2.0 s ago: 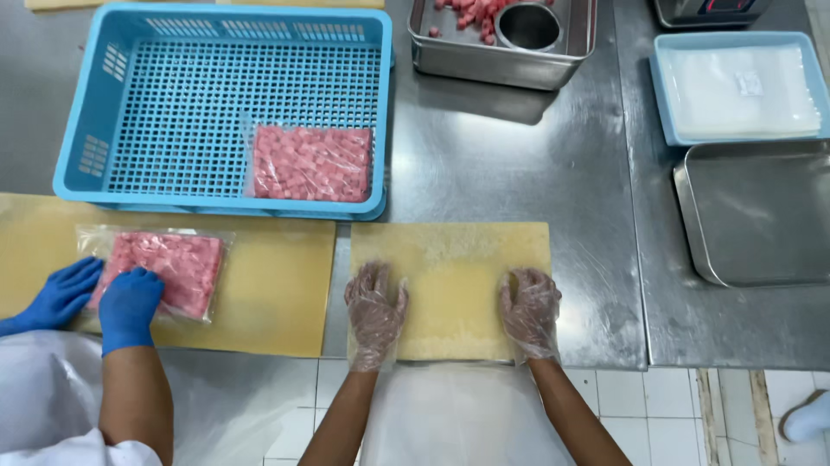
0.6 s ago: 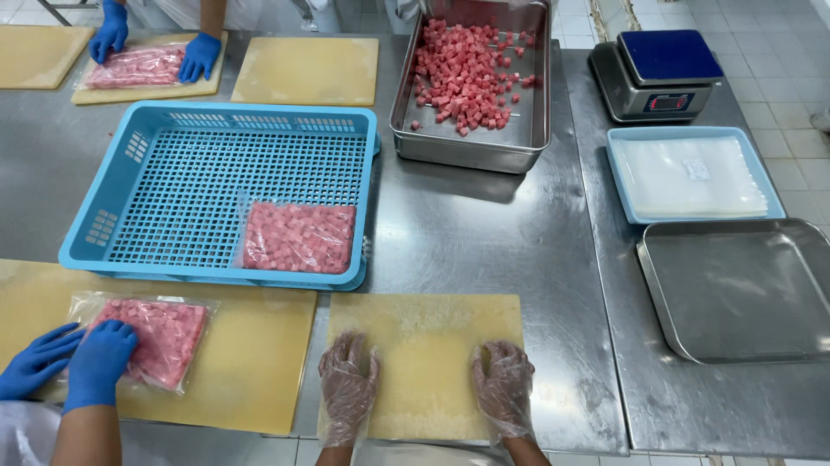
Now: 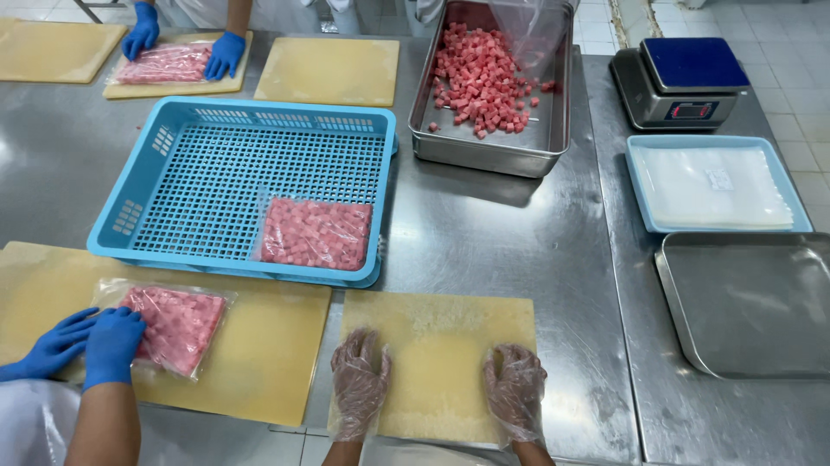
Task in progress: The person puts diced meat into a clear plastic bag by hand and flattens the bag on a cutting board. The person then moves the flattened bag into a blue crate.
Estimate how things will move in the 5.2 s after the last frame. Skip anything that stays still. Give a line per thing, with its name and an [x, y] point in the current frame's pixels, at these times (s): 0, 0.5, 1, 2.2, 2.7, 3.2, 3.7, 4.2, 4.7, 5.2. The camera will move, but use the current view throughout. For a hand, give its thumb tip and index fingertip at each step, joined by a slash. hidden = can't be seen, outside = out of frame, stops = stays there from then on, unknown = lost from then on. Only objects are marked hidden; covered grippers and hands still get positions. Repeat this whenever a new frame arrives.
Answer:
right hand: [491, 360]/[499, 348] [477, 369]/[496, 346] [469, 388]/[482, 359] [477, 368]/[481, 361] [476, 367]/[481, 358] [479, 434]/[481, 427] [475, 367]/[476, 375] [475, 366]/[476, 365] stops

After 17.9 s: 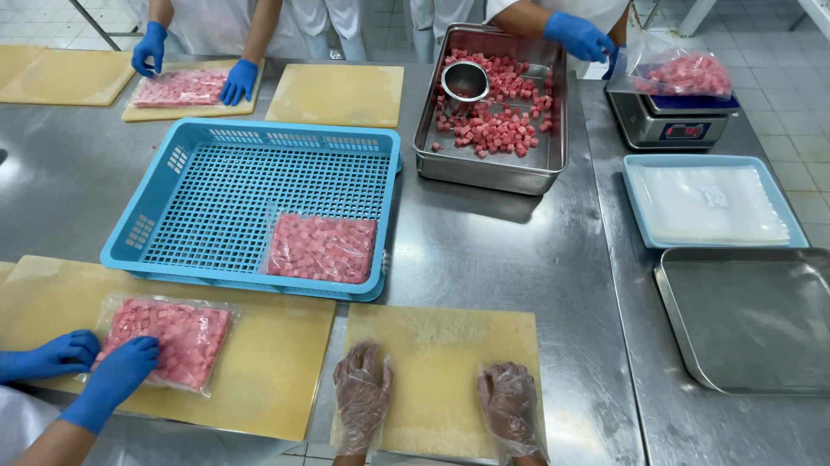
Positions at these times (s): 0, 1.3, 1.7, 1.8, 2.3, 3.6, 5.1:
clear plastic bag of diced meat: [681, 73] [681, 73] [681, 73] [681, 73] [681, 73] [325, 175] [473, 372]
left hand: [386, 362]/[376, 343] [386, 360]/[375, 342] [385, 361]/[376, 343] [385, 362]/[376, 343] [385, 361]/[374, 342] [378, 365]/[367, 348] [475, 345]/[477, 347]

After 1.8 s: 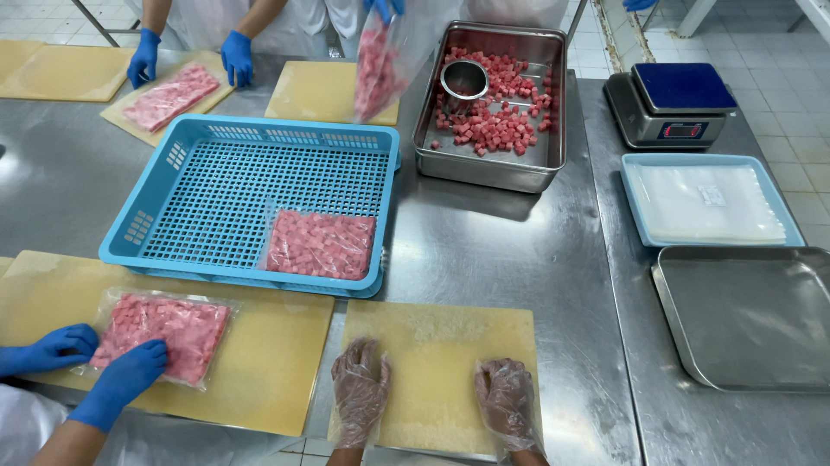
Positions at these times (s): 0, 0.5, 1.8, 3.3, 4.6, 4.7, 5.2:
clear plastic bag of diced meat: [377, 70] [377, 70] [216, 134] [457, 354] [452, 362] [448, 362] [461, 374]
left hand: [383, 357]/[374, 339] [383, 357]/[373, 338] [376, 361]/[366, 344] [473, 340]/[475, 342] [420, 344]/[423, 357] [405, 349]/[409, 357] [485, 377]/[467, 344]
right hand: [480, 368]/[482, 371] [480, 360]/[482, 370] [356, 139]/[360, 152] [476, 354]/[479, 345] [515, 365]/[514, 368] [537, 365]/[528, 375] [532, 371]/[524, 378]

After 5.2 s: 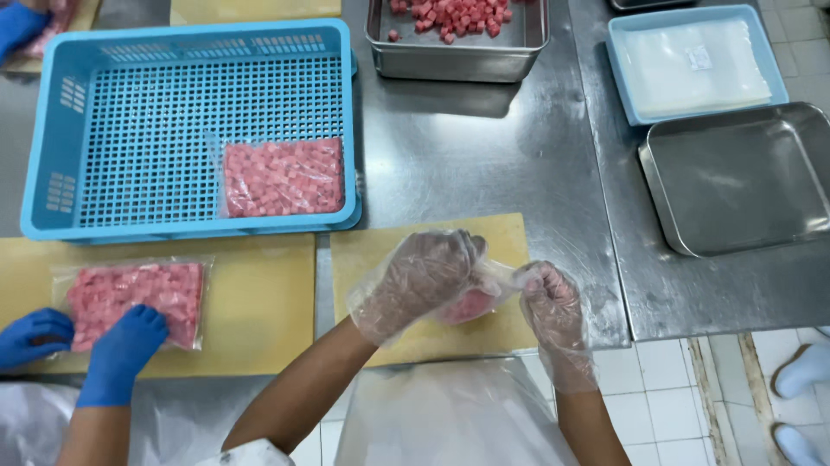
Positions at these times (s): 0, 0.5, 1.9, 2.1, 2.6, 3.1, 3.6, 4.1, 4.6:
clear plastic bag of diced meat: [469, 296] [530, 280] [441, 291] [452, 293] [452, 289] stops
left hand: [488, 290]/[465, 260] [536, 276]/[527, 292] [394, 295]/[397, 298] [397, 295]/[399, 299] [395, 288]/[397, 293] stops
right hand: [532, 273]/[523, 281] [573, 274]/[541, 270] [453, 268]/[469, 245] [414, 300]/[438, 263] [403, 298]/[438, 257] [430, 315]/[463, 272] [387, 325]/[415, 278] [387, 335]/[419, 282] [380, 359]/[409, 304]

